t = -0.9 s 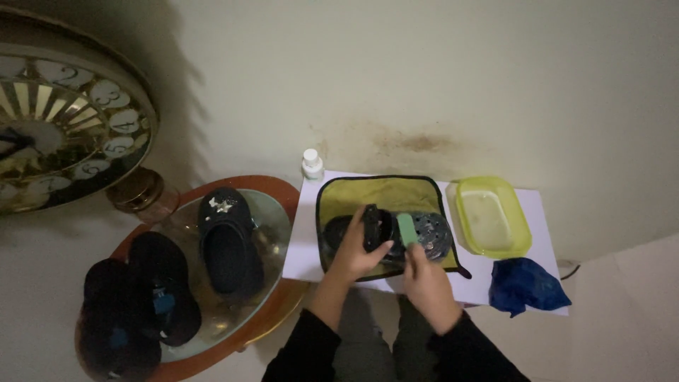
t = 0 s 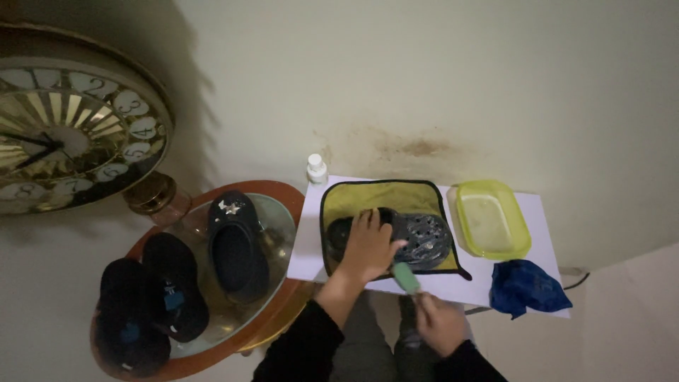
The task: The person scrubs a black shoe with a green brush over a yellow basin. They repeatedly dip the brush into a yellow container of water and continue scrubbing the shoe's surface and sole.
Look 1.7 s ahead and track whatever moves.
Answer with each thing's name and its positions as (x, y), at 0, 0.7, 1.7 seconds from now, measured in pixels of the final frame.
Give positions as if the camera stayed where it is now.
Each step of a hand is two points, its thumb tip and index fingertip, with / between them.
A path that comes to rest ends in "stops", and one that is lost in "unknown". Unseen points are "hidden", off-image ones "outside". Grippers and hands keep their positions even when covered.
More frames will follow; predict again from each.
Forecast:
black clog shoe: (389, 240) (380, 245) (370, 256)
green scrub brush: (407, 281) (492, 261) (436, 241)
left hand: (404, 242)/(384, 231) (376, 225)/(382, 222) (385, 276)/(360, 225)
right hand: (420, 307)/(419, 297) (490, 284)/(491, 288) (456, 250)/(449, 246)

